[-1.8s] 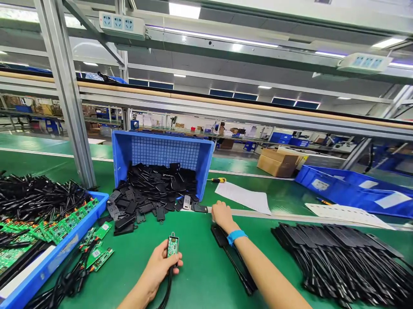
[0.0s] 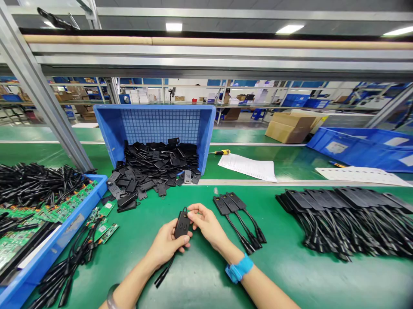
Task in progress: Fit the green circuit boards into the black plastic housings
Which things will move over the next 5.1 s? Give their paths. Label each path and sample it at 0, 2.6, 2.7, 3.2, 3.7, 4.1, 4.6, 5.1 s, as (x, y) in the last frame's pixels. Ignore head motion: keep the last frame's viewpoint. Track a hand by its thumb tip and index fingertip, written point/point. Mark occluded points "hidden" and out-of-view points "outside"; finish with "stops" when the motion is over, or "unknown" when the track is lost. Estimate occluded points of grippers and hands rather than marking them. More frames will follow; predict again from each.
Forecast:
black plastic housing: (182, 226) (213, 207) stops
green circuit board with cables: hidden (177, 213) (177, 211) (172, 216) (171, 220) (170, 220) (179, 211) (171, 216)
black plastic housing: hidden hidden (149, 200) (169, 215) (170, 218) (170, 219) (167, 221) (169, 217)
left hand: (194, 237)/(191, 225) (139, 199)/(134, 187) (146, 196)/(147, 189) (177, 221)/(173, 204) (174, 214)/(174, 206) (173, 213)/(171, 206) (172, 220)/(173, 208) (175, 220)/(172, 204)
right hand: (187, 212)/(189, 213) (183, 222)/(179, 225) (184, 222)/(180, 219) (181, 222)/(183, 217) (178, 226)/(185, 228) (175, 227)/(183, 229) (189, 216)/(187, 213) (182, 227)/(177, 218)

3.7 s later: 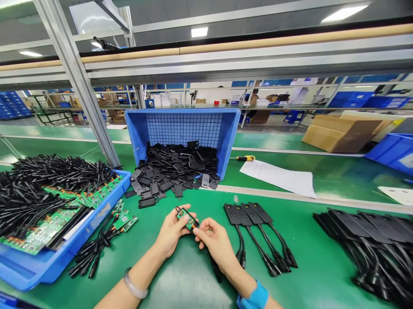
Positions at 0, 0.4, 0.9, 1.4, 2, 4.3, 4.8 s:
green circuit board with cables: (187, 220) (186, 220) (195, 213) (188, 216) (186, 221) hidden hidden
black plastic housing: (187, 218) (186, 219) (183, 220) (185, 216) (185, 219) hidden (193, 232)
right hand: (193, 227)/(201, 231) (191, 228)/(198, 232) (206, 218)/(203, 216) (198, 228)/(193, 219) (191, 233)/(197, 228) unknown

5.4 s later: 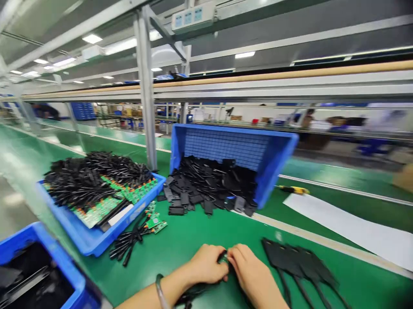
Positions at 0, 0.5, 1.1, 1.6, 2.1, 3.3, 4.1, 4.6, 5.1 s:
green circuit board with cables: (222, 256) (219, 243) (220, 244) (223, 241) hidden hidden hidden hidden hidden
black plastic housing: (223, 257) (219, 243) (220, 244) (223, 242) (229, 250) (263, 249) stops
black plastic housing cover: (240, 203) (240, 203) (240, 201) (237, 240) (229, 249) hidden hidden hidden hidden
green circuit board with cables: hidden hidden hidden hidden hidden hidden (226, 247) (223, 239) (219, 233)
black plastic housing: hidden hidden hidden hidden hidden hidden hidden (197, 214) (208, 238)
left hand: (225, 268)/(231, 268) (230, 246)/(225, 245) (232, 252)/(227, 242) (238, 261)/(231, 244) (244, 272)/(239, 256) (182, 223)/(189, 215) (185, 238)/(192, 229) (198, 225)/(194, 217) (210, 225)/(216, 236)
right hand: (231, 257)/(229, 261) (285, 230)/(286, 234) (244, 208)/(246, 205) (243, 231)/(239, 229) (238, 242)/(240, 239) (238, 256)/(233, 246) (230, 250)/(216, 244) unknown

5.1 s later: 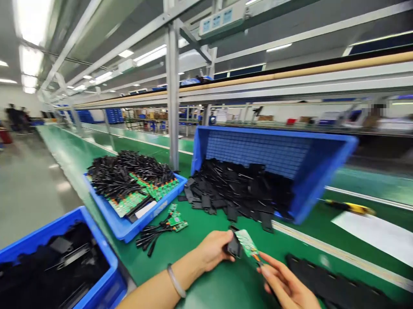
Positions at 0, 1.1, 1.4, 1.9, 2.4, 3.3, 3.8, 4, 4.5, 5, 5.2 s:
green circuit board with cables: (247, 243) (239, 248) (239, 247) (239, 247) (239, 248) (249, 264) (242, 260) (244, 256) (243, 251) (250, 258) hidden
black plastic housing: (233, 245) (240, 245) (241, 245) (241, 246) (242, 249) (250, 264) (244, 261) (246, 256) (245, 250) (250, 257) (255, 264)
black plastic housing cover: hidden (274, 220) (274, 220) (274, 220) (274, 220) (274, 220) (274, 220) (274, 220) (268, 216) (268, 255) (264, 260)
left hand: (236, 232)/(242, 245) (247, 241)/(243, 241) (247, 242)/(243, 240) (247, 243)/(243, 241) (249, 245)/(245, 241) (252, 277)/(256, 282) (251, 262)/(250, 262) (255, 260)/(253, 257) (263, 272)/(255, 258) (270, 295)/(261, 273) (272, 303)/(265, 276)
right hand: (264, 271)/(257, 258) (249, 268)/(254, 285) (251, 265)/(251, 283) (248, 263)/(246, 282) (249, 263)/(252, 283) (256, 267)/(253, 269) (281, 254)/(278, 258) (320, 248)/(325, 246) (264, 223)/(271, 225) (272, 249)/(269, 245) (262, 254)/(262, 255)

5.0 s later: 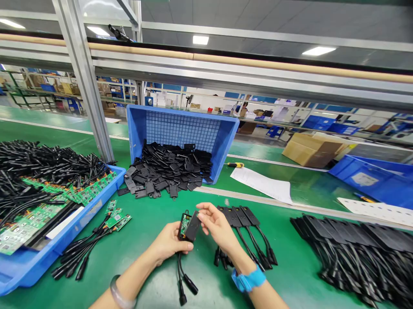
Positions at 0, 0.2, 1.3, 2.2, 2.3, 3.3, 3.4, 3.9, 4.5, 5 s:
black plastic housing: (185, 227) (189, 230) (188, 223) (207, 215) stops
green circuit board with cables: hidden hidden hidden (117, 217) (117, 217) (187, 212) (188, 212) (186, 213) (183, 215) (182, 220)
black plastic housing: hidden hidden hidden hidden hidden (173, 195) (176, 202) (184, 212) (182, 214) (181, 218)
left hand: (198, 248)/(194, 232) (200, 252)/(196, 233) (198, 249)/(188, 214) (113, 222)/(111, 222) (111, 220)/(110, 222) (179, 206)/(175, 200) (178, 208)/(174, 207) (187, 220)/(185, 205) (186, 214)/(186, 205) (186, 213)/(185, 211)
right hand: (199, 213)/(197, 209) (193, 219)/(193, 219) (184, 229)/(186, 209) (187, 235)/(181, 227) (187, 237)/(180, 229) (196, 222)/(187, 216) (198, 221)/(189, 215) (204, 223)/(194, 216) (198, 227)/(189, 221) (194, 230)/(186, 226)

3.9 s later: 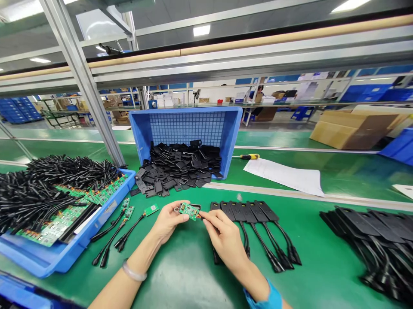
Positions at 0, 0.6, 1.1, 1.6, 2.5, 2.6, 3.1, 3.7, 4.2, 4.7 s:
green circuit board with cables: (190, 210) (188, 212) (187, 217) (187, 218) (186, 218) (186, 218) (193, 227) (192, 228) (187, 217) (187, 218)
black plastic housing: (188, 209) (186, 211) (186, 215) (186, 217) (185, 217) (186, 217) (192, 227) (192, 228) (187, 217) (187, 218)
left hand: (190, 216)/(189, 202) (189, 211)/(191, 203) (189, 210)/(190, 208) (189, 211)/(186, 205) (189, 212)/(186, 209) (188, 211)/(187, 207) (197, 234)/(202, 232) (198, 232)/(201, 230) (198, 221)/(194, 216) (197, 223)/(193, 216)
right hand: (208, 219)/(197, 213) (202, 223)/(194, 217) (199, 227)/(192, 222) (193, 230)/(200, 241) (192, 227)/(198, 238) (190, 230)/(198, 242) (198, 226)/(194, 226) (200, 223)/(200, 228) (224, 188)/(226, 184) (197, 191)/(194, 192)

